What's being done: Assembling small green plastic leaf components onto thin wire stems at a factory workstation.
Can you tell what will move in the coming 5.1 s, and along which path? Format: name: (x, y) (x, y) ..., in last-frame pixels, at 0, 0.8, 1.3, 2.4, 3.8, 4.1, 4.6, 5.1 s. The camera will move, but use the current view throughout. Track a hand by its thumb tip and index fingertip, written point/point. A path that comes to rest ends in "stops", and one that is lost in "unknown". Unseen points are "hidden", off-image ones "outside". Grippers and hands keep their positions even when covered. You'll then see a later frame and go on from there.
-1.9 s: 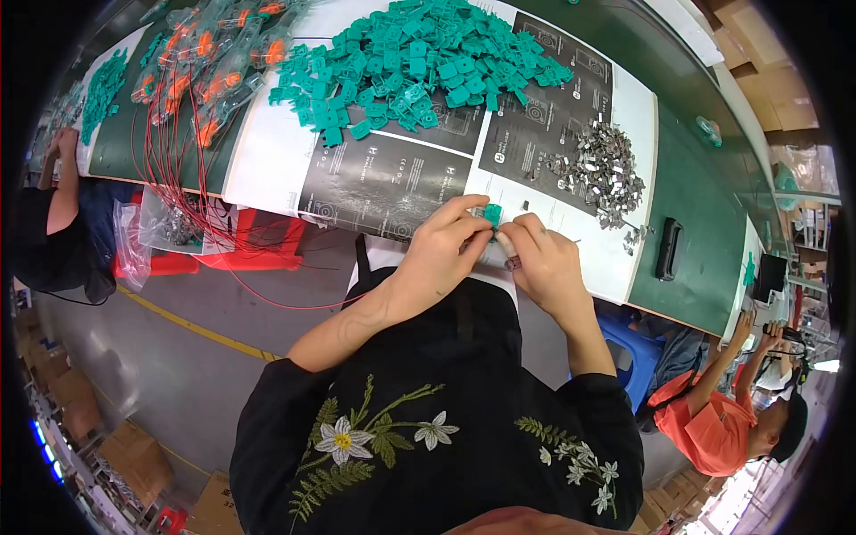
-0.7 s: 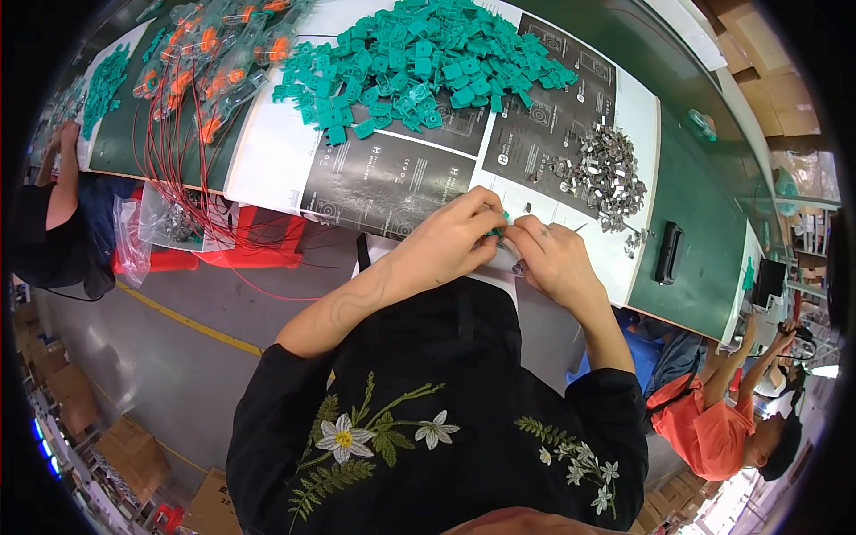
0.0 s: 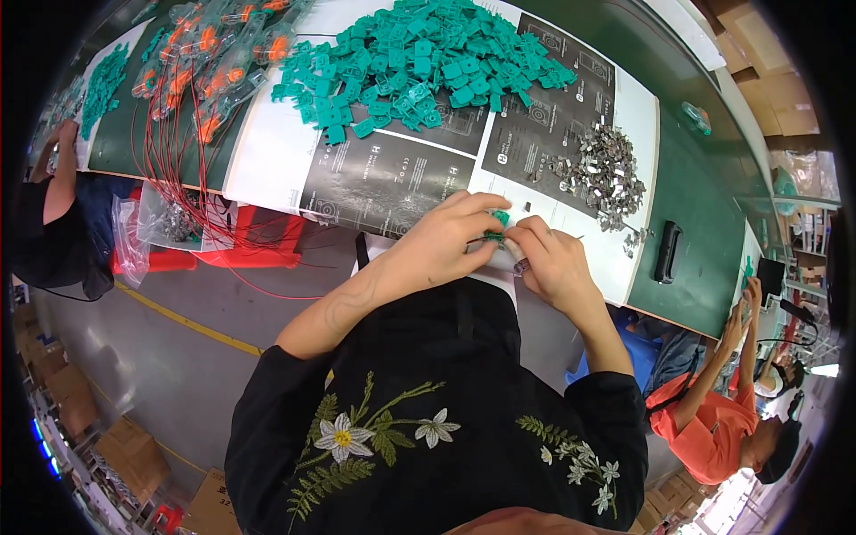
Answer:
small dark-handled pick tool: (522, 266) (517, 268) (524, 258) (523, 238) (566, 256) (538, 247) (522, 260) (544, 252)
thin red wire: (297, 297) (296, 306) (289, 311) (293, 302) (298, 302) (305, 307) stops
left hand: (491, 247)/(496, 233) (496, 252)/(504, 221) (495, 239)/(503, 223) (487, 247)/(493, 231) (489, 250)/(491, 224) (490, 257)/(493, 229) (475, 249)/(482, 235) (474, 242)/(480, 227)
right hand: (528, 263)/(512, 235) (520, 260)/(514, 239) (518, 256)/(525, 246) (544, 283)/(546, 294) (587, 211)/(579, 227) (508, 233)/(496, 238) (501, 241)/(497, 233) (508, 236)/(486, 232)

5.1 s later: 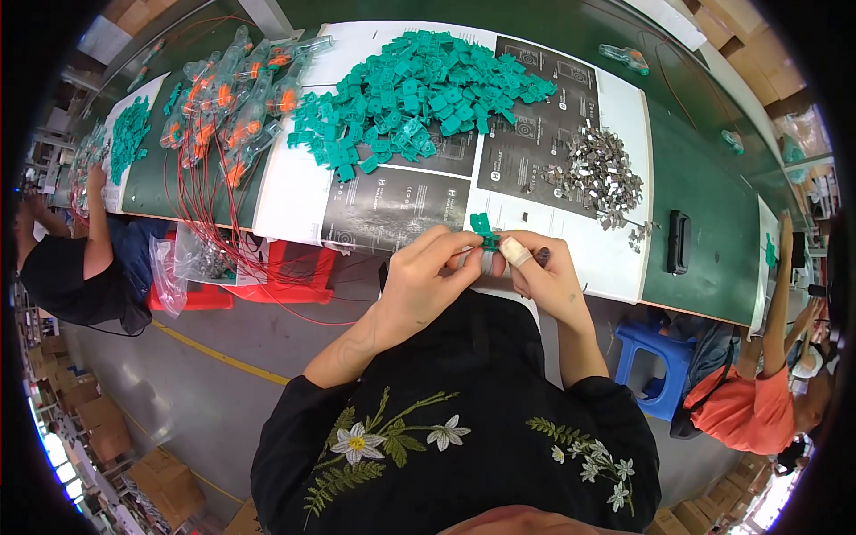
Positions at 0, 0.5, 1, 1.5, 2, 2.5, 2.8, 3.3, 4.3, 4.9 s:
green plastic clip housing: (484, 231) (432, 228) (437, 236) (438, 238) (487, 255) (483, 252) (479, 250) (444, 236) (476, 254) (484, 255)
small dark-handled pick tool: (542, 255) (556, 273) (550, 275) (554, 272) (558, 268) (544, 279) (535, 284) (553, 277) (548, 277) (544, 282)
thin red wire: (329, 324) (388, 365) (389, 369) (390, 369) (331, 327) (334, 331) (338, 322) (388, 364) (333, 323) (339, 326)
left hand: (474, 254)/(476, 240) (401, 228)/(414, 230) (405, 236)/(416, 243) (406, 239)/(422, 245) (469, 280)/(473, 262) (475, 278)/(480, 263) (472, 273)/(477, 260) (426, 231)/(424, 246) (461, 272)/(464, 262) (465, 274)/(465, 268)
right hand: (505, 244)/(486, 244) (515, 255)/(493, 254) (508, 259)/(487, 263) unknown

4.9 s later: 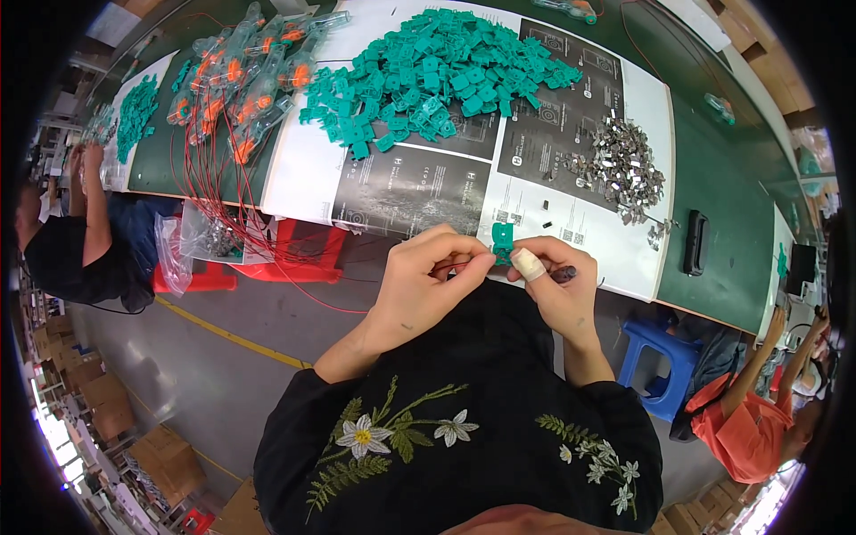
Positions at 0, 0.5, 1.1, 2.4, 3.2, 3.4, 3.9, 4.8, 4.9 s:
green plastic clip housing: (503, 242) (501, 246) (495, 244) (481, 260) (489, 317) (490, 338) (579, 307) (726, 134) (731, 125)
small dark-handled pick tool: (563, 274) (564, 262) (556, 255) hidden (519, 312) (514, 330) (614, 298) (766, 275) (766, 252)
thin red wire: (348, 310) (352, 297) (340, 309) (327, 328) (398, 346) (403, 353) (409, 359) outside outside
clear and orange plastic device: hidden hidden hidden (238, 137) (238, 137) (238, 137) (278, 124) (317, 25) (332, 9)
left hand: (483, 262)/(483, 255) (484, 259)/(484, 253) (476, 267)/(479, 255) (482, 271)/(491, 224) (482, 319)/(487, 302) (478, 344)/(477, 335) (315, 119)/(301, 91) outside/(290, 19) outside/(324, 4)
right hand: (515, 256)/(508, 252) (517, 251)/(505, 250) (512, 245)/(501, 251) (499, 242)/(497, 255) (488, 323)/(495, 309) (486, 344)/(492, 332) (578, 319)/(583, 306) (773, 276)/(768, 271) (772, 252)/(767, 246)

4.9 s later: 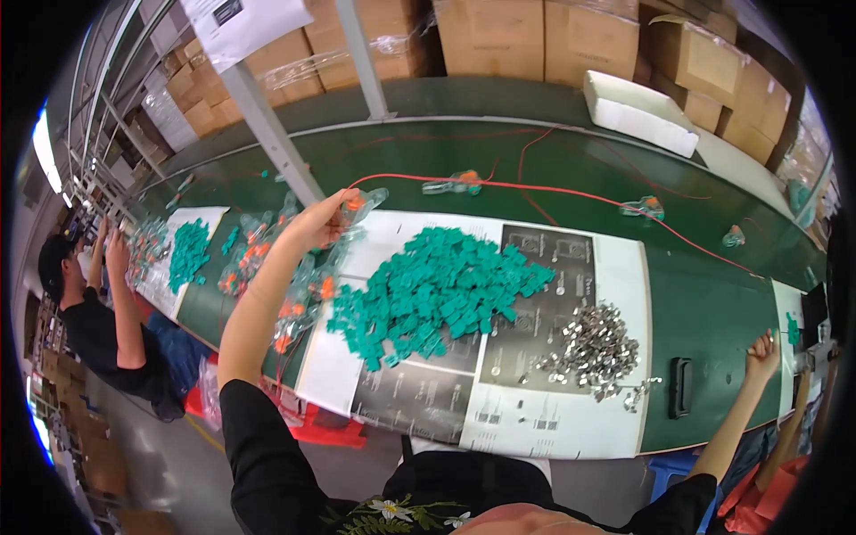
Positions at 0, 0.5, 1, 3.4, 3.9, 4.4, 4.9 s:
green plastic clip housing: (671, 303) (713, 173) (561, 303) stops
small dark-handled pick tool: (770, 337) (697, 235) hidden hidden hidden hidden hidden
thin red wire: (575, 193) (615, 118) (445, 183) stops
clear and orange plastic device: (356, 207) (377, 169) (393, 144) stops
clear and orange plastic device: (452, 183) (452, 183) (476, 169) (292, 443) (239, 340) hidden hidden
clear and orange plastic device: (643, 209) (643, 209) (631, 200) (301, 418) (245, 306) hidden hidden
left hand: (354, 192)/(345, 217) (425, 135)/(418, 143) (476, 176)/(462, 171) (322, 448)/(325, 399) (249, 345)/(253, 309) (273, 250)/(298, 237) (312, 304)/(322, 284)
right hand: (777, 332)/(770, 331) (721, 194)/(709, 202) (621, 218)/(630, 194) unknown

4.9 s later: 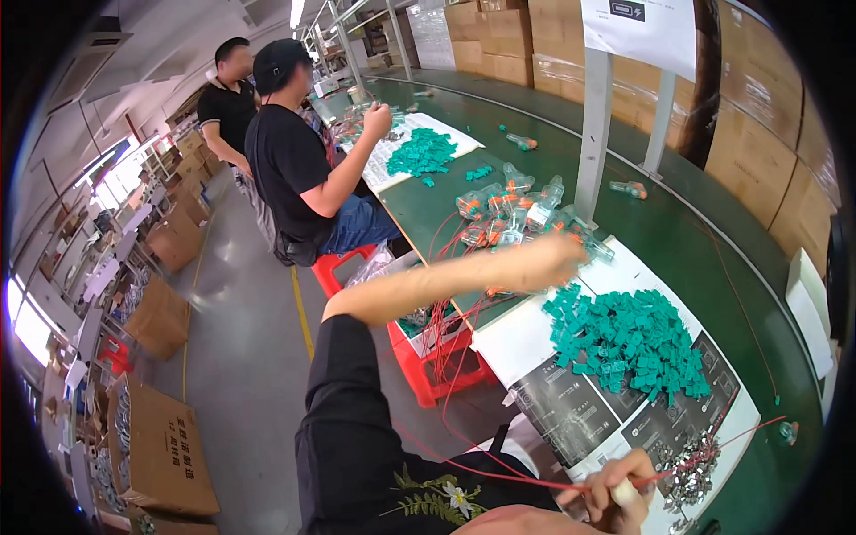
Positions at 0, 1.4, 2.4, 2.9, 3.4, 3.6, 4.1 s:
small dark-handled pick tool: hidden (597, 474) (533, 445) hidden hidden hidden (584, 487)
thin red wire: hidden hidden (466, 422) (417, 429) (404, 421) (411, 418) (478, 441)
left hand: (562, 278)/(578, 269) (561, 229)/(546, 205) (411, 393)/(408, 390) (374, 351)/(376, 345) (413, 356)/(411, 353) (417, 368)/(415, 365) (451, 425)/(447, 422)
right hand: (619, 484)/(609, 488) (569, 469)/(557, 465) (516, 438)/(508, 432) (450, 439)/(464, 426) (441, 449)/(438, 440) (433, 433)/(431, 420) (567, 465)/(553, 459)

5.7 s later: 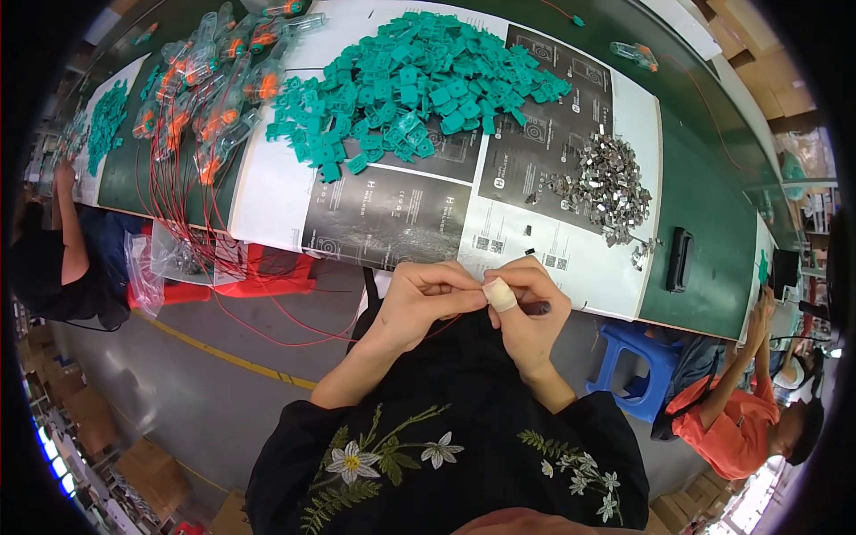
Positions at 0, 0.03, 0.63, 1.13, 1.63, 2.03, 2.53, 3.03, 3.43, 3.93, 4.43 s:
small dark-handled pick tool: (535, 308) (535, 310) (460, 203) (523, 246) (572, 284) (556, 277) (559, 326) (553, 332) (550, 335) stops
green plastic clip housing: hidden hidden hidden (444, 228) (485, 252) stops
tiny black two-pin component: (530, 251) (530, 251) (530, 251) (530, 251) (530, 251) (529, 254) (518, 288) (512, 291) (506, 297) (501, 317) (503, 313)
left hand: (475, 299)/(480, 290) (475, 298)/(480, 290) (397, 260)/(400, 257) (399, 267)/(406, 260) (470, 286)/(472, 275) (477, 274)/(475, 262) (490, 298)/(493, 284) (491, 304)/(492, 290) (492, 305)/(493, 292) (485, 319)/(493, 307) (489, 319)/(494, 312)
right hand: (488, 283)/(487, 275) (487, 283)/(487, 275) (431, 194)/(431, 180) (462, 260)/(450, 239) (544, 266)/(546, 250) (537, 262)/(537, 251) (521, 294)/(524, 284) (514, 299)/(519, 288) (512, 304)/(516, 295) (519, 324)/(512, 312) (523, 326)/(514, 311)

